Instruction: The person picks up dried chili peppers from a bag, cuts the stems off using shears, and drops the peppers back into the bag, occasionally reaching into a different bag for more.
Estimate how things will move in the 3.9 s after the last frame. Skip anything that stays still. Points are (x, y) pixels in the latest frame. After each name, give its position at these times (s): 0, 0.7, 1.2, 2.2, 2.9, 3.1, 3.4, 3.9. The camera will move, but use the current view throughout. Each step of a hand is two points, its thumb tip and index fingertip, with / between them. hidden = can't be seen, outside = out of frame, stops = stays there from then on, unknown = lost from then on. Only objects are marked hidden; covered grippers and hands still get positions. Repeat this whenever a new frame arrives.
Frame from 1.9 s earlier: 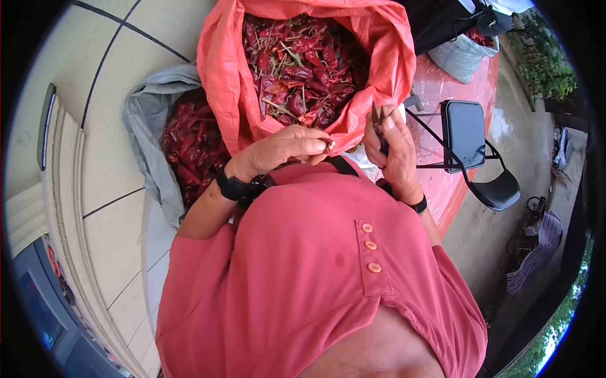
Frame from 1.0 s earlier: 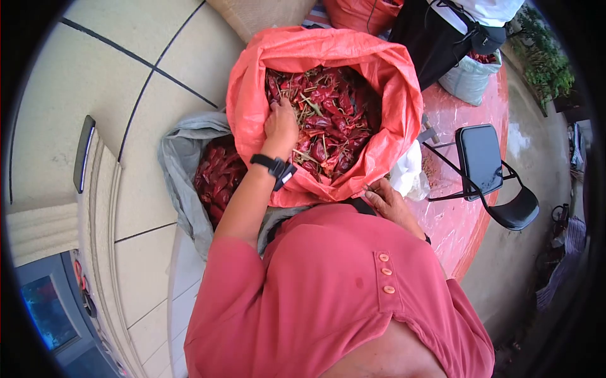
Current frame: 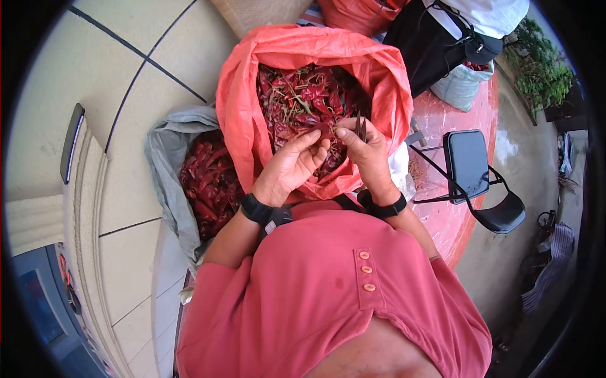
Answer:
small metal shears: (361, 129) (353, 144) (362, 132) (372, 188) (370, 185) (367, 166) (344, 142) (332, 121)
dried red chili pepper: (322, 132) (330, 137) (335, 143) hidden hidden hidden hidden hidden
dried red chili pepper: hidden hidden hidden hidden hidden hidden (289, 123) (303, 124)
left hand: (312, 133)/(318, 130) (337, 144)/(336, 145) (342, 153)/(331, 151) (228, 158)/(224, 147) (296, 125)/(295, 123) (286, 135)/(282, 130) (289, 129)/(284, 120) (302, 152)/(303, 136)
right hand: (338, 134)/(337, 127) (338, 137)/(341, 131) (345, 130)/(345, 135) (366, 187)/(366, 182) (364, 186)/(361, 180) (358, 167)/(355, 163) (331, 149)/(327, 148) (314, 129)/(313, 132)

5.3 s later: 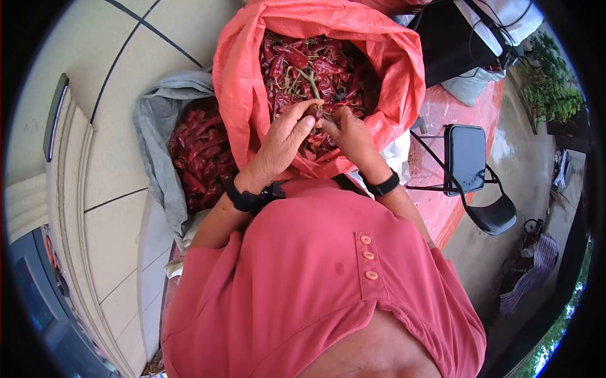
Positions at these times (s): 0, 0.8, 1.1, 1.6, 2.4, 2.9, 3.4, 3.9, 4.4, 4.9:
small metal shears: (330, 122) (331, 123) (331, 124) (333, 127) (332, 138) (350, 143) (367, 168) (366, 170) (385, 143) (368, 119)
dried red chili pepper: (313, 112) (312, 116) (312, 121) (316, 126) (316, 137) (313, 146) (201, 135) hidden hidden hidden
dried red chili pepper: hidden hidden hidden hidden hidden hidden hidden hidden (328, 78) (339, 114)
left hand: (314, 119)/(321, 107) (312, 121)/(313, 116) (316, 122)/(317, 122) (321, 130)/(320, 126) (321, 141)/(322, 141) (314, 148)/(320, 145) (203, 130)/(203, 121) (302, 63)/(306, 58) (323, 82)/(331, 75) (341, 119)/(338, 110)

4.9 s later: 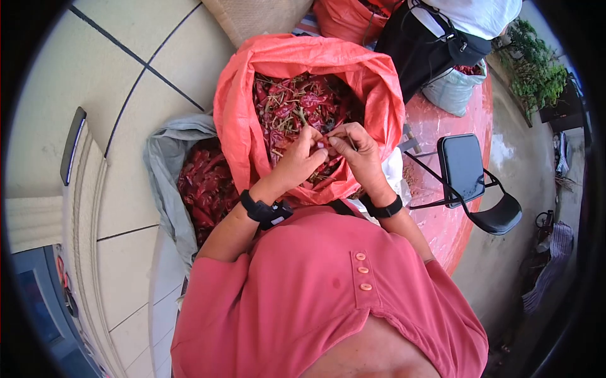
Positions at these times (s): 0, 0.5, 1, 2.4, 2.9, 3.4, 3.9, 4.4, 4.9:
small metal shears: (348, 142) (362, 134) (378, 175) (333, 140) (335, 141) (334, 146) (336, 152) (339, 159) (351, 166)
dried red chili pepper: (323, 141) (337, 159) (326, 149) (317, 134) (321, 137) (320, 142) (318, 145) (322, 159) (310, 166)
left hand: (325, 145)/(322, 138) (338, 162)/(339, 168) (317, 150)/(338, 146) (320, 138)/(321, 135) (326, 142)/(326, 140) (317, 145)/(320, 143) (319, 148)/(325, 154) (325, 160)/(327, 162) (318, 167)/(315, 167)
right hand: (332, 142)/(332, 135) (348, 132)/(350, 138) (366, 173)/(369, 177) (330, 151)/(334, 143) (330, 147)/(331, 143) (329, 156)/(333, 147) (328, 160)/(335, 148) (332, 166)/(336, 157) (343, 171)/(347, 164)

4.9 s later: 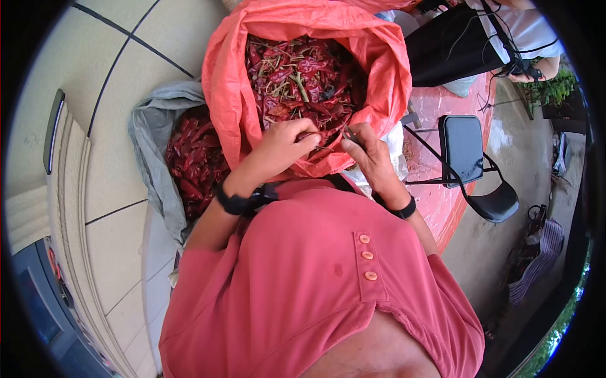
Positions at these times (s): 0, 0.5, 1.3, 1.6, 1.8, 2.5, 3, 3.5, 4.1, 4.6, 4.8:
small metal shears: (353, 138) (369, 170) (368, 134) (347, 116) (347, 116) (372, 109) (358, 106) (364, 112) (392, 113) (377, 156) (382, 153)
dried red chili pepper: hidden hidden (316, 116) (313, 116) (315, 119) (329, 122) (326, 125) (335, 131) (322, 132) (211, 150) hidden
left hand: (317, 138)/(312, 137) (219, 131)/(216, 122) (305, 118)/(303, 116) (303, 123)/(300, 118) (310, 126)/(304, 107) (315, 141)/(312, 112) (335, 133)/(341, 132) (343, 143)/(344, 138) (329, 135)/(334, 132) (214, 148)/(211, 137) (221, 138)/(217, 127)
right hand: (344, 143)/(349, 135) (363, 175)/(368, 170) (348, 136)/(352, 123) (327, 118)/(329, 116) (331, 112)/(333, 110) (370, 98)/(361, 97) (350, 101)/(338, 102) (351, 108)/(343, 118) (382, 102)/(369, 102) (371, 154)/(368, 152) (369, 149)/(371, 150)

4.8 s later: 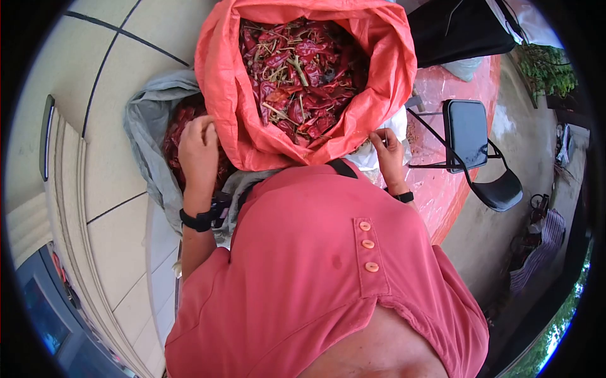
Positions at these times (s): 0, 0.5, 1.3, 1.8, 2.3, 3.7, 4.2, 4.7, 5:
small metal shears: (385, 139) (388, 154) (385, 130) (360, 110) (349, 119) (379, 143) (378, 130) (327, 95) (350, 95)
dried red chili pepper: (324, 123) (328, 118) (323, 113) (324, 105) (325, 118) hidden hidden hidden hidden
left hand: (216, 128)/(212, 117) (322, 127)/(324, 114) (318, 107)/(316, 108) (325, 109)/(321, 90) (327, 128)/(327, 129) (292, 98)/(290, 90) (252, 85)/(248, 79) (184, 133)/(177, 121) (292, 106)/(289, 92)
right hand: (372, 135)/(374, 136) (377, 151)/(377, 154) (367, 130)/(367, 128) (338, 109)/(337, 101) (330, 113)/(330, 111) (372, 142)/(371, 141) (366, 125)/(368, 122) (327, 98)/(332, 90) (336, 97)/(333, 97)

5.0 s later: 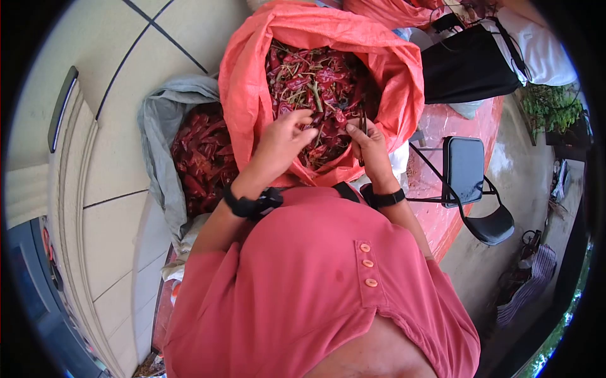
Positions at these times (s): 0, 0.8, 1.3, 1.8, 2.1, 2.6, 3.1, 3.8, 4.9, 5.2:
small metal shears: (364, 126) (348, 136) (367, 122) (385, 168) (379, 175) (351, 144) (352, 148) (347, 147) (343, 152) (345, 153)
dried red chili pepper: (339, 122) (334, 134) (343, 134) (332, 129) (332, 130) (332, 137) (336, 141) (333, 144) (334, 151) (337, 151)
left hand: (311, 129)/(309, 116) (338, 135)/(336, 135) (346, 142)/(341, 146) (328, 128)/(338, 131) (328, 130)/(332, 131) (333, 136)/(326, 142) (336, 142)/(336, 139) (336, 145)/(340, 146) (334, 158)/(335, 159) (340, 160)/(336, 164)
right hand: (350, 126)/(347, 126) (343, 129)/(341, 120) (354, 116)/(349, 120) (373, 164)/(375, 166) (375, 173)/(380, 174) (342, 153)/(347, 139) (342, 156)/(345, 145) (338, 153)/(345, 145) (335, 157)/(344, 150) (338, 160)/(345, 154)

